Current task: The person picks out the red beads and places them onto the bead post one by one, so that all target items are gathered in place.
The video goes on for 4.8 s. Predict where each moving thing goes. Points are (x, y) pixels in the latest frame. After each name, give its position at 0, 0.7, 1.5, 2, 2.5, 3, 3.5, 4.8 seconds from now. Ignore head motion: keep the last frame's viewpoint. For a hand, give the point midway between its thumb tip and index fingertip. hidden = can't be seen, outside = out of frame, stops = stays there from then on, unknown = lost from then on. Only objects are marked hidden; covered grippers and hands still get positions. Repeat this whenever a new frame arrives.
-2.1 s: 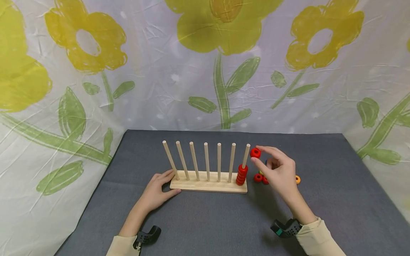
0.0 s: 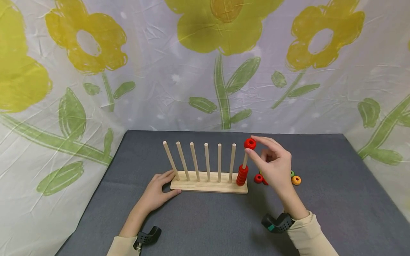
red wooden bead: (250, 144) (248, 148) (248, 148) (244, 165) stops
right hand: (243, 145) (242, 148) (242, 149) (242, 149) (243, 149) (257, 146) (271, 153) (260, 174)

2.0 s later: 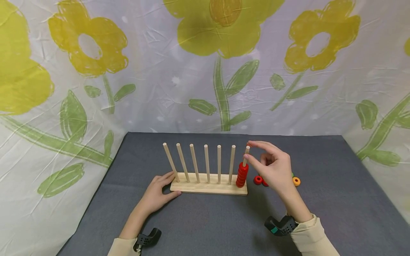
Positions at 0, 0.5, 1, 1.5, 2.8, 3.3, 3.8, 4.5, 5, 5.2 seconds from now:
right hand: (241, 150) (242, 150) (256, 147) (270, 154) (260, 176) (259, 177) (258, 180) stops

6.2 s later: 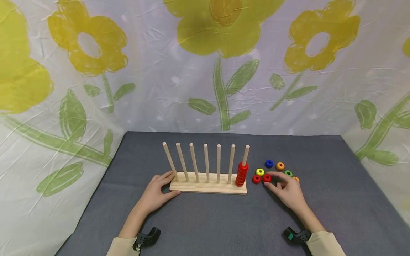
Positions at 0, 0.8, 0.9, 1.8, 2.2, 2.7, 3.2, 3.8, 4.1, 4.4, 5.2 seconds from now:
red wooden bead: (267, 178) (267, 175) (267, 175) (269, 172) (270, 170) (267, 164) (265, 160) (262, 154) (262, 153) (259, 151) (251, 145)
right hand: (259, 177) (259, 176) (259, 175) (262, 172) (263, 170) (260, 165) (259, 161) (256, 155) (255, 154) (253, 151) (246, 146)

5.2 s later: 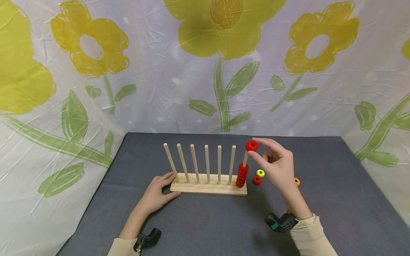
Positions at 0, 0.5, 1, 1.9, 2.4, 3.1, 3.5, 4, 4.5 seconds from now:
red wooden bead: (252, 146) (249, 146) (248, 150) (244, 163) stops
red wooden bead: (257, 181) (257, 181) (257, 181) (257, 181) (257, 181) (257, 181) (257, 181) (256, 180) (262, 165)
right hand: (246, 147) (242, 147) (241, 151) (246, 150) (263, 152) (259, 171) (252, 178) (251, 178) (255, 166)

